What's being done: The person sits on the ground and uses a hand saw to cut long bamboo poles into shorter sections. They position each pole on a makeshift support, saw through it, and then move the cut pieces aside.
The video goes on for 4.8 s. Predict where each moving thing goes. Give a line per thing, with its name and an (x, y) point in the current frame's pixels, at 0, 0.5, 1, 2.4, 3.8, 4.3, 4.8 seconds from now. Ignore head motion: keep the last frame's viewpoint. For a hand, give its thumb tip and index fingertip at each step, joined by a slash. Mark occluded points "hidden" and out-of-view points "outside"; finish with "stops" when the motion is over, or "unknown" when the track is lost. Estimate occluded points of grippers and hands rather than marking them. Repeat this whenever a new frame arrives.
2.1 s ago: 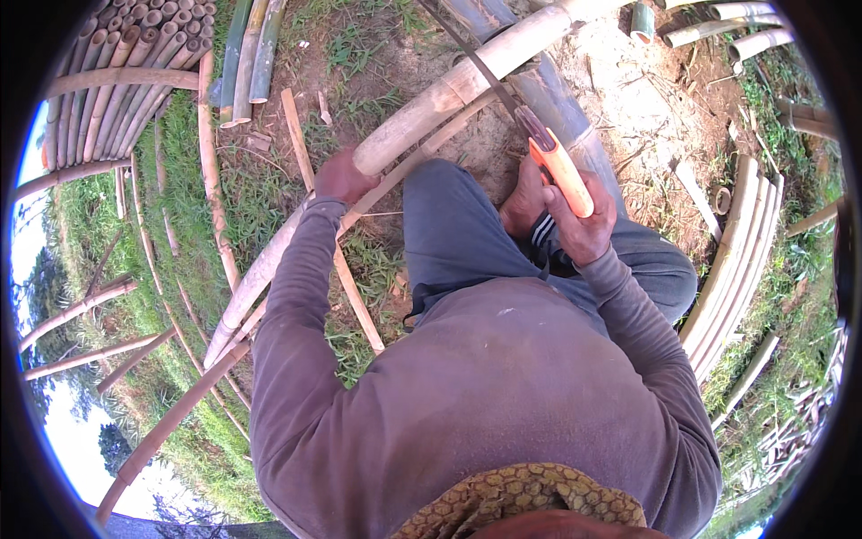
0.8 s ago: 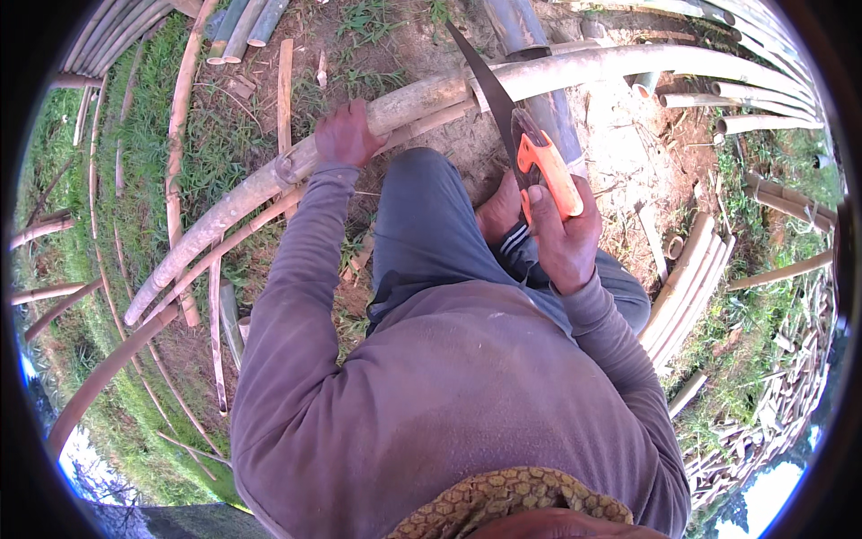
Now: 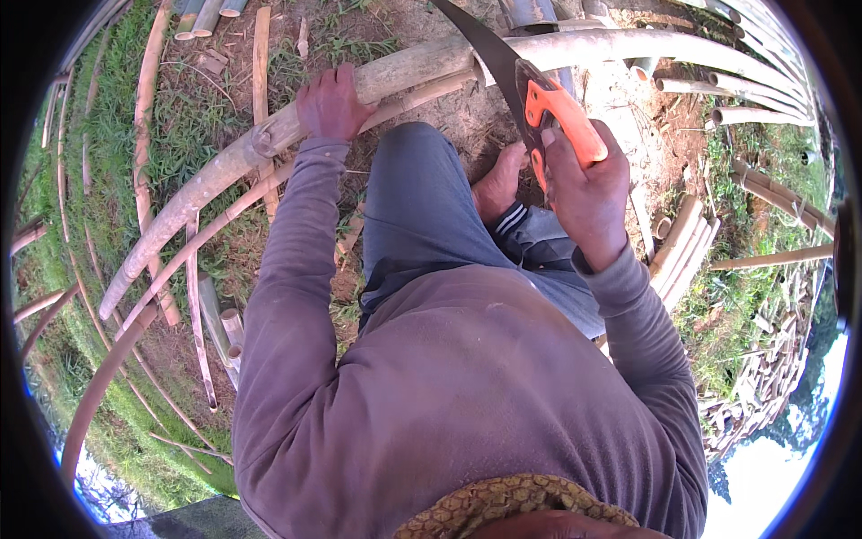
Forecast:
hand saw with orange handle: (523, 94) (499, 111) (660, 168) (651, 168) stops
mottled grey bamboo section: (263, 141) (251, 145) (259, 183) (461, 167) outside outside outside
left hand: (376, 103)/(348, 75) (345, 101)/(321, 72) (395, 133)/(372, 94) (314, 158)/(339, 144) (264, 352)/(276, 338) outside (386, 111)/(363, 95)
right hand: (534, 121)/(538, 122) (523, 143)/(527, 140) (627, 193)/(651, 190) (714, 177)/(664, 123) outside (605, 137)/(613, 119) (579, 207)/(586, 196)

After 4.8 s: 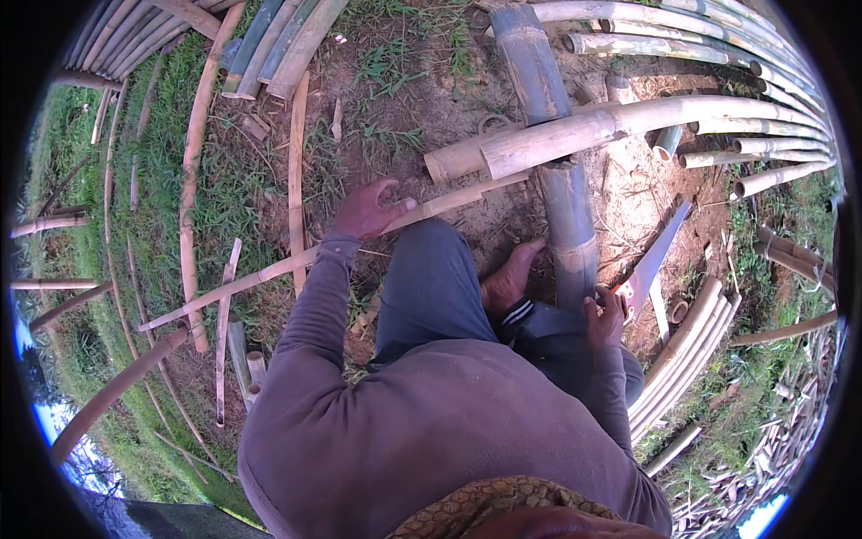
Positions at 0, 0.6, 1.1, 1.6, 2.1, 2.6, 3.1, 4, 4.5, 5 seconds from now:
long pale bamboo pole: (660, 113) (695, 130) (597, 155) (391, 168) (458, 130) (386, 180) (427, 175) (382, 182) (399, 208) (393, 203)
thin bamboo measuring strip: (307, 257) (307, 257) (307, 257) (307, 257) (307, 257) (315, 255) (328, 264) (306, 319) (207, 259) (244, 265)
left hand: (411, 201)/(394, 179) (508, 195)/(506, 139) (225, 330)/(218, 284) (224, 228)/(235, 216) (247, 224)/(211, 238) (275, 241)/(253, 267) (294, 234)/(261, 241) (306, 259)/(278, 230) (332, 234)/(295, 209) (326, 264)/(298, 249)
right hand: (588, 301)/(597, 290) (547, 287)/(559, 270) (659, 121)/(623, 106) (457, 224)/(458, 177) (551, 202)/(561, 174) (458, 215)/(453, 185) (449, 242)/(460, 215) (487, 278)/(491, 254) (521, 164)/(517, 136) (462, 200)/(449, 170)

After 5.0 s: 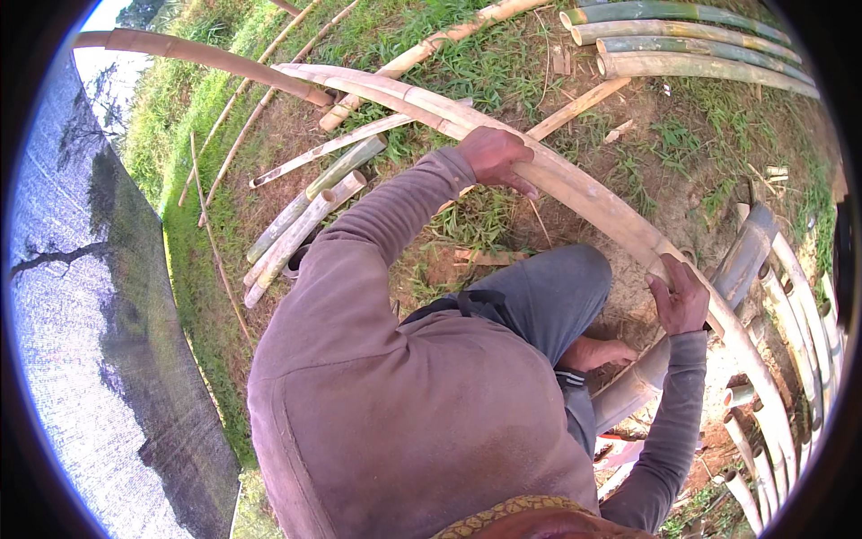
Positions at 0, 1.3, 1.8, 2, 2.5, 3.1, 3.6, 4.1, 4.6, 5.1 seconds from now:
hand saw with orange handle: (620, 451) (620, 451) (620, 451) (620, 451) (620, 451) (640, 450) (659, 479) (620, 419) stops
long pale bamboo pole: (626, 229) (629, 227) (657, 245) (657, 248) (678, 270) (692, 269) (693, 276) stops
thin bamboo measuring strip: (478, 124) (477, 128) (513, 147) (533, 150) (549, 162) (563, 159) (525, 152) (541, 158) (543, 163) (545, 167)
left hand: (528, 199)/(517, 165) (532, 197)/(518, 165) (545, 195)/(548, 160) (593, 235)/(624, 197) (613, 234)/(644, 217) (609, 222)/(643, 198) (612, 228)/(644, 202) stops
right hand: (651, 278)/(666, 254) (645, 272)/(661, 250) (657, 261)/(671, 242) (652, 258)/(666, 242) (669, 398)/(680, 398) (580, 443)/(599, 441) (595, 500)/(606, 501) (564, 454)/(587, 459) (567, 456)/(588, 453) (569, 453)/(592, 452)

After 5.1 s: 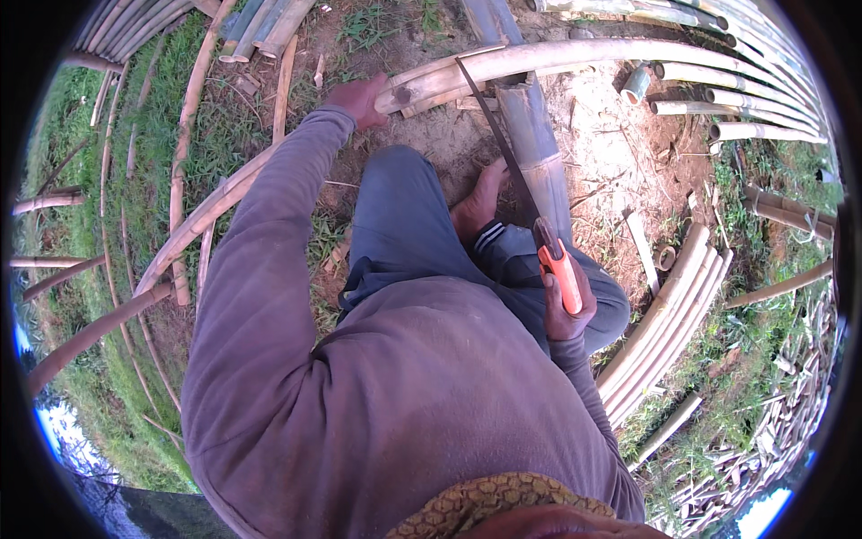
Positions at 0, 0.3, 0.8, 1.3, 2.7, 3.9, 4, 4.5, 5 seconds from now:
hand saw with orange handle: (528, 199) (584, 216) (511, 135) (499, 126) (508, 177) (476, 95) (471, 80) (476, 95) (489, 128)
thin bamboo measuring strip: (272, 154) (231, 192) stops
left hand: (383, 118)/(383, 80) (397, 133)/(404, 102) (454, 76)/(429, 73) (460, 72)/(424, 75) (444, 102)/(430, 80) stops
right hand: (549, 278)/(568, 254) (600, 302)/(608, 274) (532, 204)/(551, 178) (518, 197)/(536, 170) (532, 248)/(547, 219) (518, 178)/(532, 155) (509, 145)/(523, 125) (504, 150)/(516, 132) (522, 190)/(532, 169)

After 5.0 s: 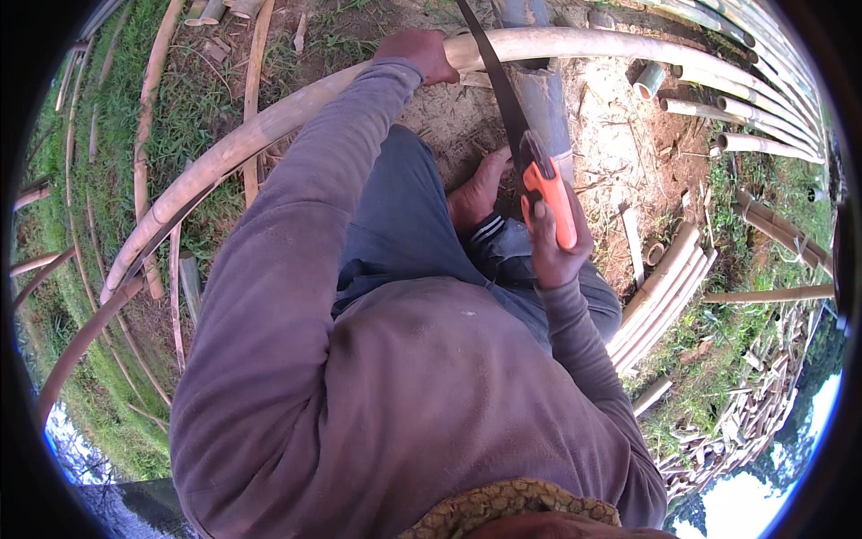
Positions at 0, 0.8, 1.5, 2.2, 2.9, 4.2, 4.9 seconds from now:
hand saw with orange handle: (517, 132) (506, 87) (536, 198) (507, 87) (503, 82) (530, 197) (499, 73)
right hand: (540, 202)/(551, 174) (527, 152)/(541, 128) (550, 276)/(566, 246) (522, 143)/(528, 140) (519, 139)/(522, 142) (541, 270)/(549, 256) (517, 114)/(519, 121)

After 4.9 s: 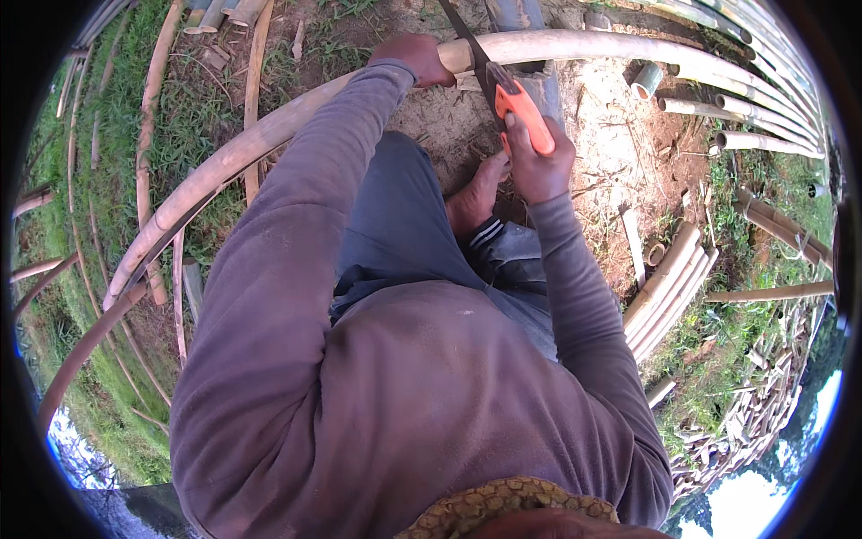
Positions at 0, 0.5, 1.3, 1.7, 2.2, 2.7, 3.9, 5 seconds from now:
hand saw with orange handle: (489, 78) (494, 99) (502, 140) (483, 61) (484, 59) (488, 67) (494, 88) (624, 196)
long pale bamboo pole: (461, 54) (458, 54) (446, 56) (460, 57) (461, 56) (463, 52) (726, 85) (726, 85)
tan bamboo section: hidden hidden hidden hidden hidden hidden (242, 165) (279, 169)
left hand: (448, 87)/(433, 61) (443, 86)/(427, 58) (434, 81)/(418, 54) (445, 84)/(431, 56) (443, 81)/(429, 51) (444, 80)/(430, 52) (437, 98)/(420, 65) (233, 171)/(247, 166)
right hand: (508, 118)/(511, 125) (510, 159)/(517, 153) (524, 211)/(526, 204) (493, 104)/(496, 110) (493, 98)/(499, 98) (496, 114)/(504, 114) (498, 135)/(510, 136) (492, 191)/(518, 150)

